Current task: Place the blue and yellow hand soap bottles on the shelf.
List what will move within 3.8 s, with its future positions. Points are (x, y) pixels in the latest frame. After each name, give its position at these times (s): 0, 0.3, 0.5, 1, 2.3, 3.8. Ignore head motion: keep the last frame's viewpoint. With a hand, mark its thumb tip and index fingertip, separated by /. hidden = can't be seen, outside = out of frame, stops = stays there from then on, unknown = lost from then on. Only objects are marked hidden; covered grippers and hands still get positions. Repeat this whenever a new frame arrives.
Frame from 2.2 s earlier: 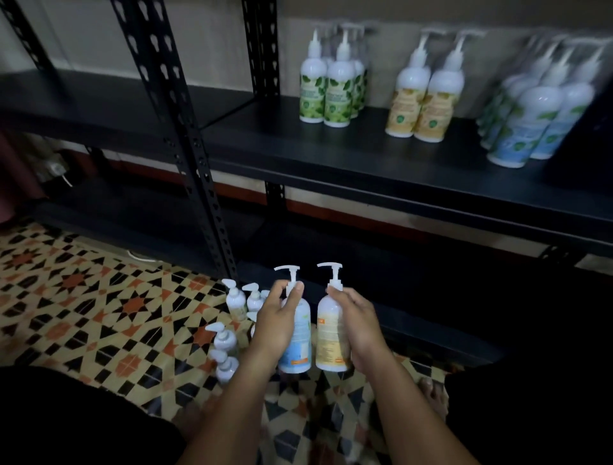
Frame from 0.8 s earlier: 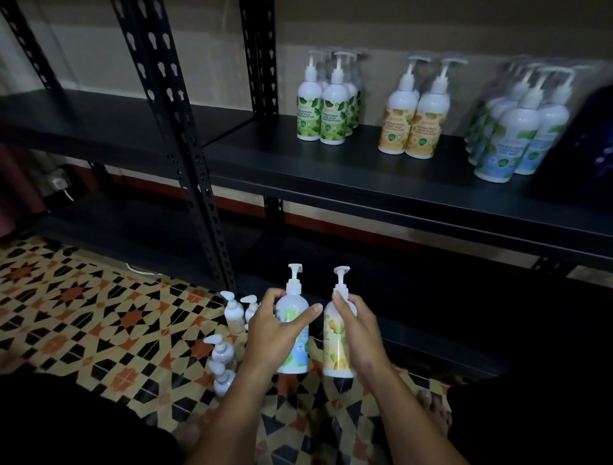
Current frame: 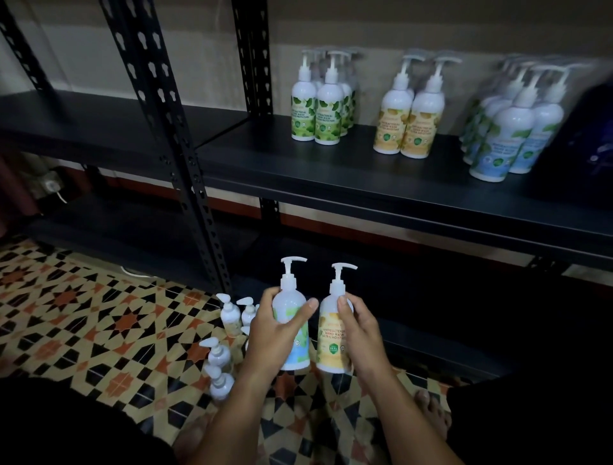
white pump bottle with blue label: (291, 328) (300, 323) (313, 304) (352, 199) (326, 140) (335, 141)
white pump bottle with yellow label: (334, 331) (344, 331) (352, 314) (403, 219) (390, 133) (388, 130)
left hand: (312, 296)/(296, 293) (320, 294)/(309, 297) (333, 278)/(321, 278) (385, 169)/(362, 167) (355, 103)/(338, 106) (358, 104)/(344, 108)
right hand: (340, 298)/(331, 294) (335, 293)/(335, 292) (339, 278)/(344, 276) (393, 175)/(399, 178) (366, 146)/(399, 135) (388, 175)/(401, 174)

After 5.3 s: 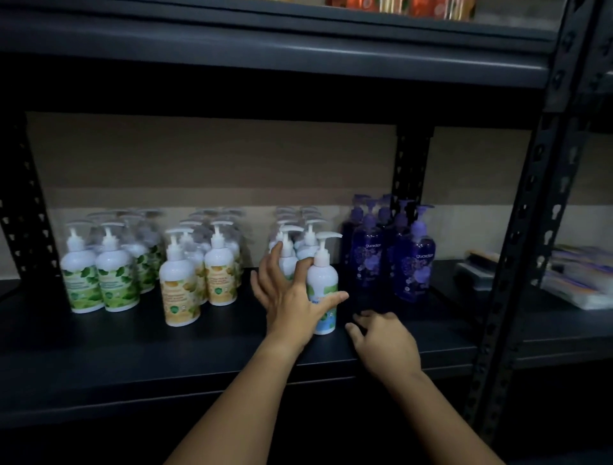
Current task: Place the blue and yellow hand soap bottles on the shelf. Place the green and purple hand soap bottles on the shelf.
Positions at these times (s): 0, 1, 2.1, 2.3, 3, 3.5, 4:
white pump bottle with blue label: (322, 295) (319, 284) stops
left hand: (347, 293)/(313, 264) (332, 287)/(306, 259) (321, 279)/(305, 258) (321, 281)/(306, 259) (320, 280)/(306, 259) (313, 305)/(278, 266) outside/(129, 457)
right hand: (350, 319)/(354, 312) (350, 317)/(347, 304) (349, 316)/(348, 304) (349, 317)/(347, 304) (349, 316)/(347, 304) (341, 325)/(341, 323) outside/(157, 464)

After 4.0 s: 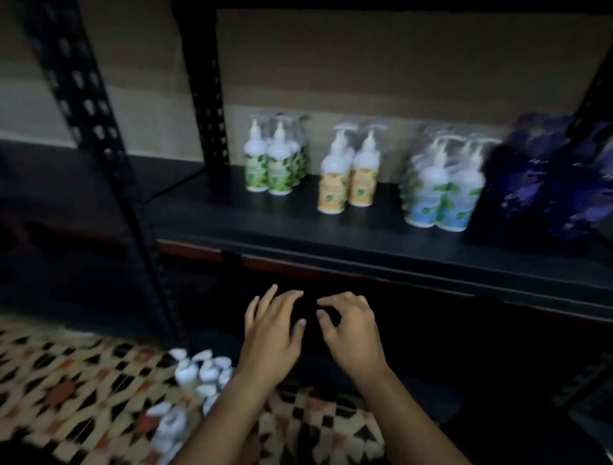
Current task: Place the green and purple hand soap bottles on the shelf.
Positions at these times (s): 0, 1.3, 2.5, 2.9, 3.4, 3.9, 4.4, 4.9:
white pump bottle with green label: (211, 403) (212, 412) (227, 425) (220, 424) (228, 422) (230, 417) (227, 418) (228, 413)
purple pump soap bottle: hidden (248, 386) (276, 443) (287, 436) (288, 427) (287, 423) (291, 420) (290, 415)
left hand: (302, 316)/(301, 290) (220, 400)/(214, 398) (263, 376)/(244, 367) (256, 409)/(229, 378) (254, 382)/(244, 363) (245, 375)/(236, 362) (253, 388)/(238, 372) (238, 368)/(233, 356)
right hand: (322, 310)/(320, 300) (245, 387)/(249, 374) (245, 429)/(261, 393) (266, 437)/(273, 377) (281, 407)/(276, 361) (271, 416)/(285, 362) (268, 416)/(283, 365) (284, 392)/(280, 362)

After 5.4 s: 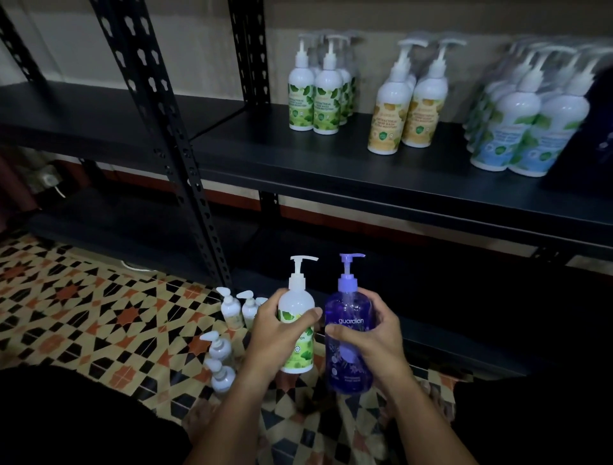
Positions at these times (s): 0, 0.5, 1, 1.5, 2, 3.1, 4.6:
white pump bottle with green label: (297, 329) (380, 267) (549, 197) outside outside outside (446, 137)
purple pump soap bottle: (349, 338) (437, 286) outside outside outside outside outside
left hand: (319, 309)/(309, 302) (404, 252)/(388, 237) (584, 185)/(543, 174) outside outside outside (471, 130)/(450, 103)
right hand: (326, 338)/(346, 294) (406, 284)/(442, 233) (578, 222)/outside outside outside outside (439, 178)/(424, 163)

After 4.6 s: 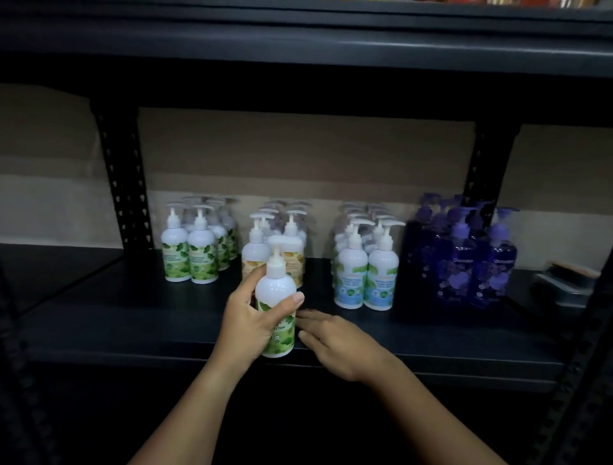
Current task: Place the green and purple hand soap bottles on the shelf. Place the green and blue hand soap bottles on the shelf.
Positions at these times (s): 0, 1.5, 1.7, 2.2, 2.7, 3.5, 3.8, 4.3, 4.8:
white pump bottle with green label: (276, 314) (151, 265) (150, 263) (153, 261) (154, 262) (131, 277) stops
left hand: (305, 296)/(288, 270) (174, 285)/(149, 265) (174, 281)/(150, 263) (178, 276)/(154, 259) (179, 275)/(154, 258) (126, 328)/(126, 323) (52, 463)/(54, 449) outside outside
right hand: (300, 330)/(288, 313) (195, 303)/(184, 292) (196, 302)/(184, 292) (194, 303)/(183, 291) (193, 302)/(182, 291) (140, 346)/(148, 322) (86, 455)/(94, 423) outside outside

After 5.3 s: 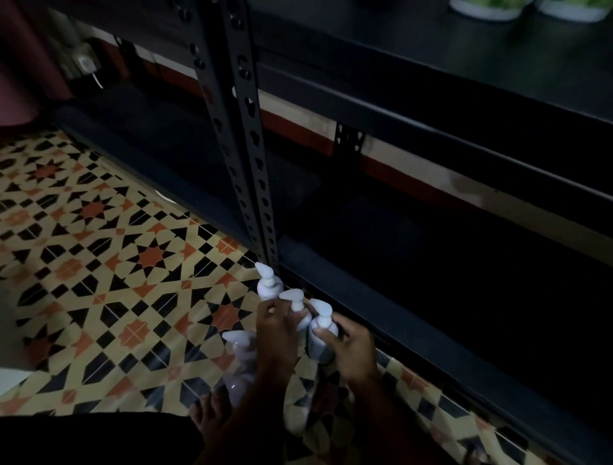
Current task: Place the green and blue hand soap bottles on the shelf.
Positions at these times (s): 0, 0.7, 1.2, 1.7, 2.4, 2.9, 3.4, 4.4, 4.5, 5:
white pump bottle with green label: (297, 319) (321, 408) outside outside outside (351, 463) outside hidden hidden hidden
white pump bottle with blue label: (323, 337) (366, 403) outside outside outside outside outside hidden hidden hidden
left hand: (293, 305)/(294, 308) (333, 325)/(328, 348) (431, 417)/(348, 337) (387, 414)/(363, 367) (400, 419)/(376, 369) (343, 371)/(354, 326) (426, 447)/(368, 350) unknown
right hand: (318, 328)/(319, 314) (364, 339)/(353, 349) (475, 372)/(449, 363) outside/(476, 403) outside/(479, 378) (425, 458)/(490, 398) (461, 427)/(481, 369) unknown

